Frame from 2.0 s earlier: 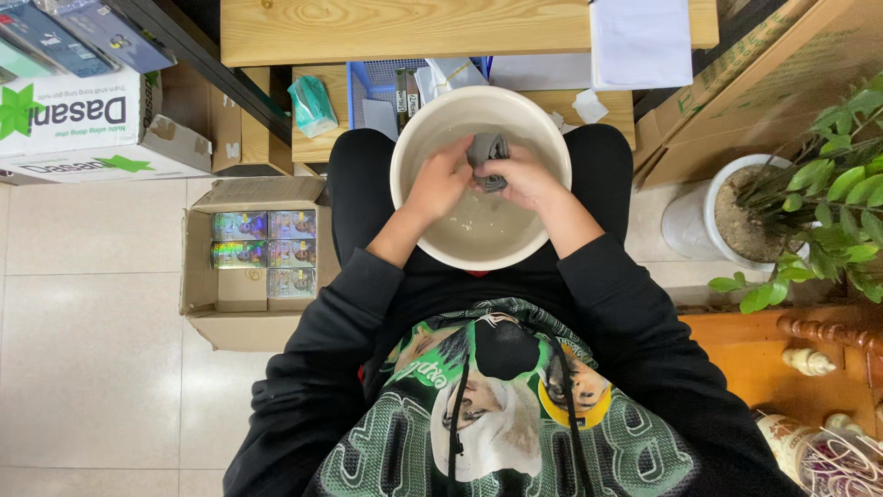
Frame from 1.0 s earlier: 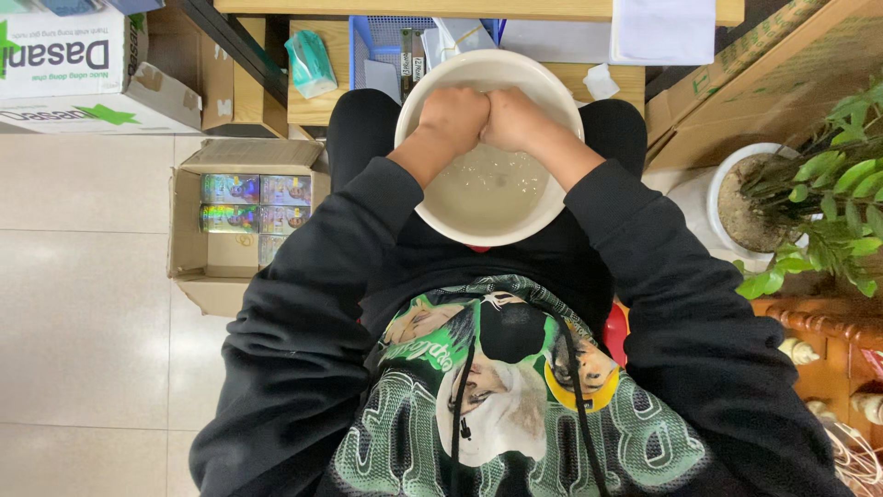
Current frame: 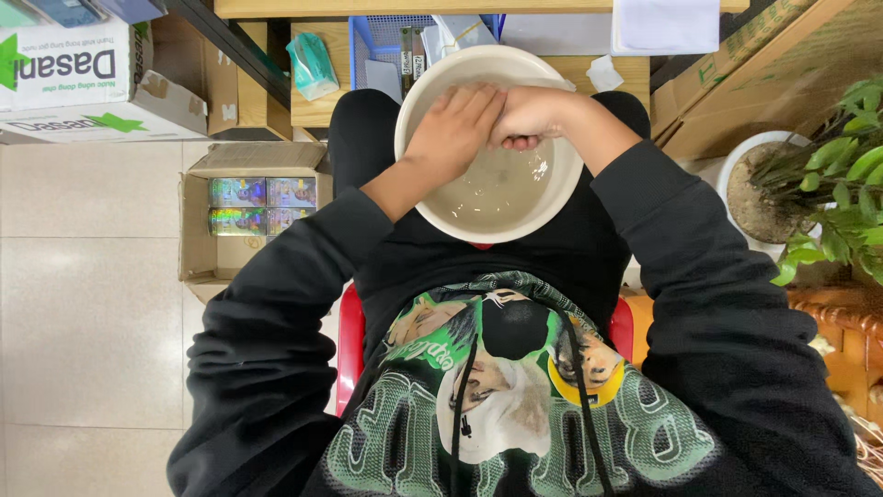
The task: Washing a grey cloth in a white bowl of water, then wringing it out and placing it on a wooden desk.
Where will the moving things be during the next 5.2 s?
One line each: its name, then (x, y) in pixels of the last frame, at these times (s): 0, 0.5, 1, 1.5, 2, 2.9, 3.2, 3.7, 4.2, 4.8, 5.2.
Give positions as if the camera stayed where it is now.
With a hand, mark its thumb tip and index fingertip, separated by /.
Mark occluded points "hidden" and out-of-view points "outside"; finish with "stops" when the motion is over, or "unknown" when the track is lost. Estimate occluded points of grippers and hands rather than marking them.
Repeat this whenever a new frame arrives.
grey cloth: hidden hidden hidden hidden hidden hidden (487, 98) (491, 119) (489, 106) (485, 87) (495, 87)
left hand: (476, 145)/(507, 94) (469, 114)/(478, 108) (491, 156)/(492, 150) (489, 150)/(480, 132) (507, 139)/(524, 105) (479, 141)/(479, 134) (496, 139)/(482, 122) (481, 157)/(490, 106) (474, 126)/(479, 122) (487, 127)/(475, 118) (501, 127)/(492, 121)
right hand: (490, 154)/(499, 143) (480, 129)/(488, 128) (483, 117)/(487, 115) (491, 121)/(492, 123) (486, 187)/(492, 169) (501, 96)/(502, 101) (510, 89)/(507, 87) (516, 141)/(515, 142) (471, 152)/(481, 149) (507, 76)/(507, 80) (500, 100)/(520, 92)

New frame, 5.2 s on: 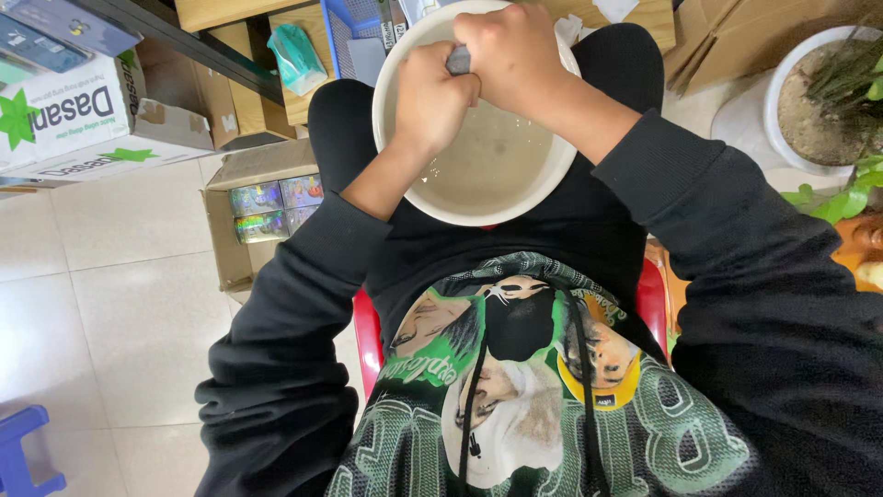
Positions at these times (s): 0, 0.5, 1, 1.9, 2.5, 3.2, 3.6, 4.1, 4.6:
grey cloth: (458, 59) (461, 64) (468, 83) outside outside (428, 94) (400, 22) (501, 52) (446, 111)
left hand: (471, 104)/(460, 100) (472, 108)/(455, 101) (468, 110)/(458, 94) (491, 45)/outside (430, 59)/(406, 71) (377, 12)/outside outside (445, 41)/outside (429, 107)/(419, 86)
right hand: (470, 71)/(488, 59) (472, 103)/(484, 68) (464, 110)/(474, 66) outside outside (415, 22)/outside (423, 142)/(406, 61) (576, 43)/(494, 1) (511, 49)/outside

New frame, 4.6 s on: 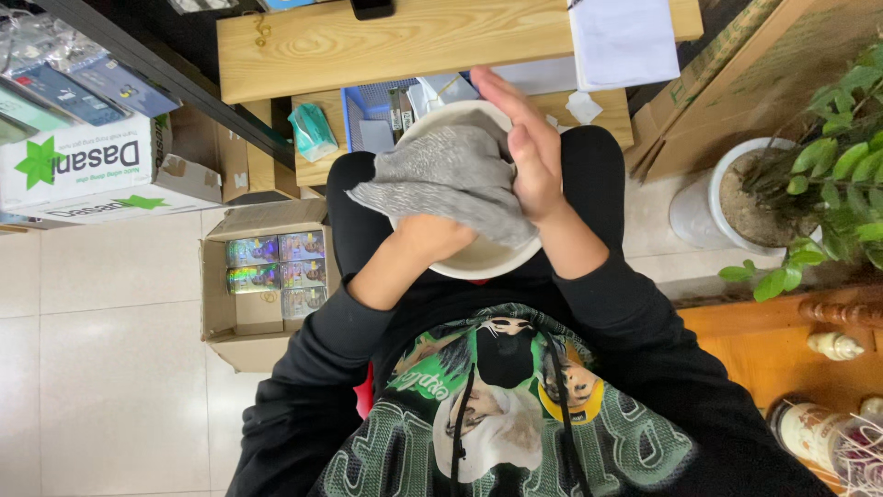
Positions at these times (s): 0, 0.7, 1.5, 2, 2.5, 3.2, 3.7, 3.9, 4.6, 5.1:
grey cloth: (453, 179) (327, 152) (308, 213) (372, 61) (411, 133) (486, 81) (432, 119) (413, 139) (434, 167) (459, 176)
white bowl: (473, 193) (473, 193) (475, 179) (572, 92) (687, 156) (635, 211) (634, 197) (641, 205) stops
left hand: (440, 175)/(431, 158) (328, 131)/(324, 127) (251, 220)/(295, 183) (375, 75)/(414, 91) (396, 136)/(407, 139) (518, 84)/(489, 93) (401, 99)/(418, 135) (394, 129)/(400, 157) (471, 150)/(463, 166) (493, 171)/(492, 176)
right hand: (517, 135)/(480, 87) (455, 221)/(432, 201) (520, 136)/(548, 120) (669, 86)/(681, 69) (737, 208)/(748, 205) (645, 256)/(660, 261) (647, 237)/(660, 247) (649, 238)/(658, 256) (659, 232)/(653, 242) (499, 20)/(486, 40)

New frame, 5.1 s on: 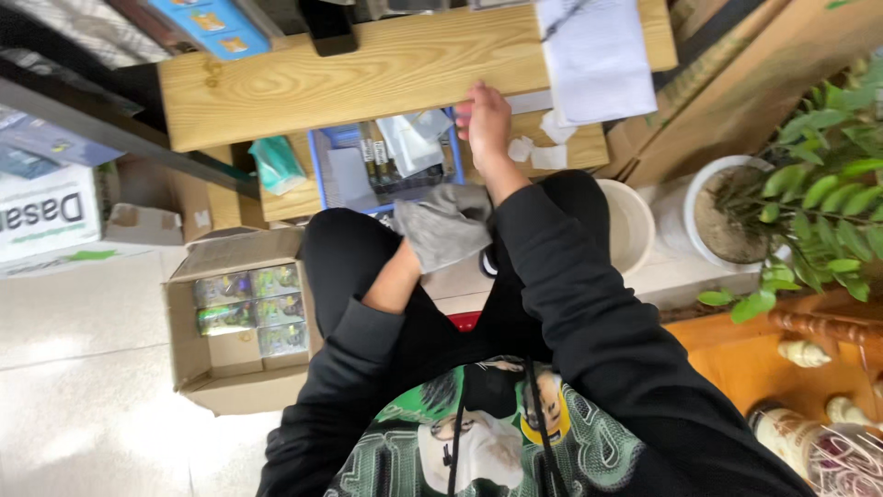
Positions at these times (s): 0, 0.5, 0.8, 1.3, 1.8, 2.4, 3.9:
grey cloth: (444, 225) (433, 212) (428, 175) (416, 164) (402, 130) (433, 125) (426, 80)
left hand: (479, 219)/(478, 224) (484, 209)/(495, 196) (458, 197)/(456, 195) (431, 154)/(420, 155) (430, 123)/(420, 111) (393, 110)/(386, 121) (343, 98)/(335, 84)
right hand: (481, 70)/(467, 88) (467, 121)/(460, 131) (416, 250)/(418, 242) (453, 218)/(452, 198) (474, 123)/(455, 109) (480, 113)/(514, 123) (520, 67)/(524, 54)

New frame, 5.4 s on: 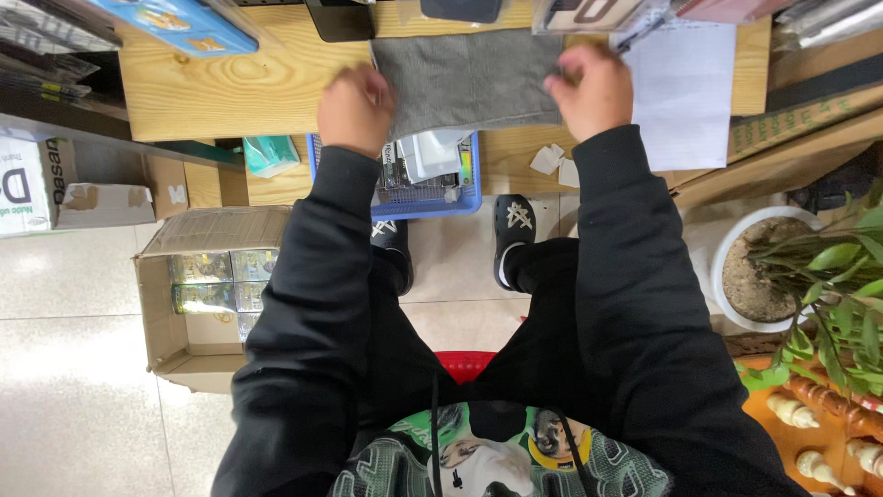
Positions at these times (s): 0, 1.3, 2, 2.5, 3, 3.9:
grey cloth: (466, 81) (467, 82) (472, 109) (472, 125) (475, 93) (471, 93)
left hand: (391, 99)/(385, 93) (369, 137)/(387, 122) (360, 85)/(344, 95) (362, 83)/(357, 106) (389, 47)/(383, 47) (450, 115)/(401, 49)
right hand: (541, 82)/(557, 64) (554, 128)/(544, 118) (587, 79)/(593, 68) (580, 106)/(591, 99) (559, 34)/(570, 27) (498, 112)/(524, 49)

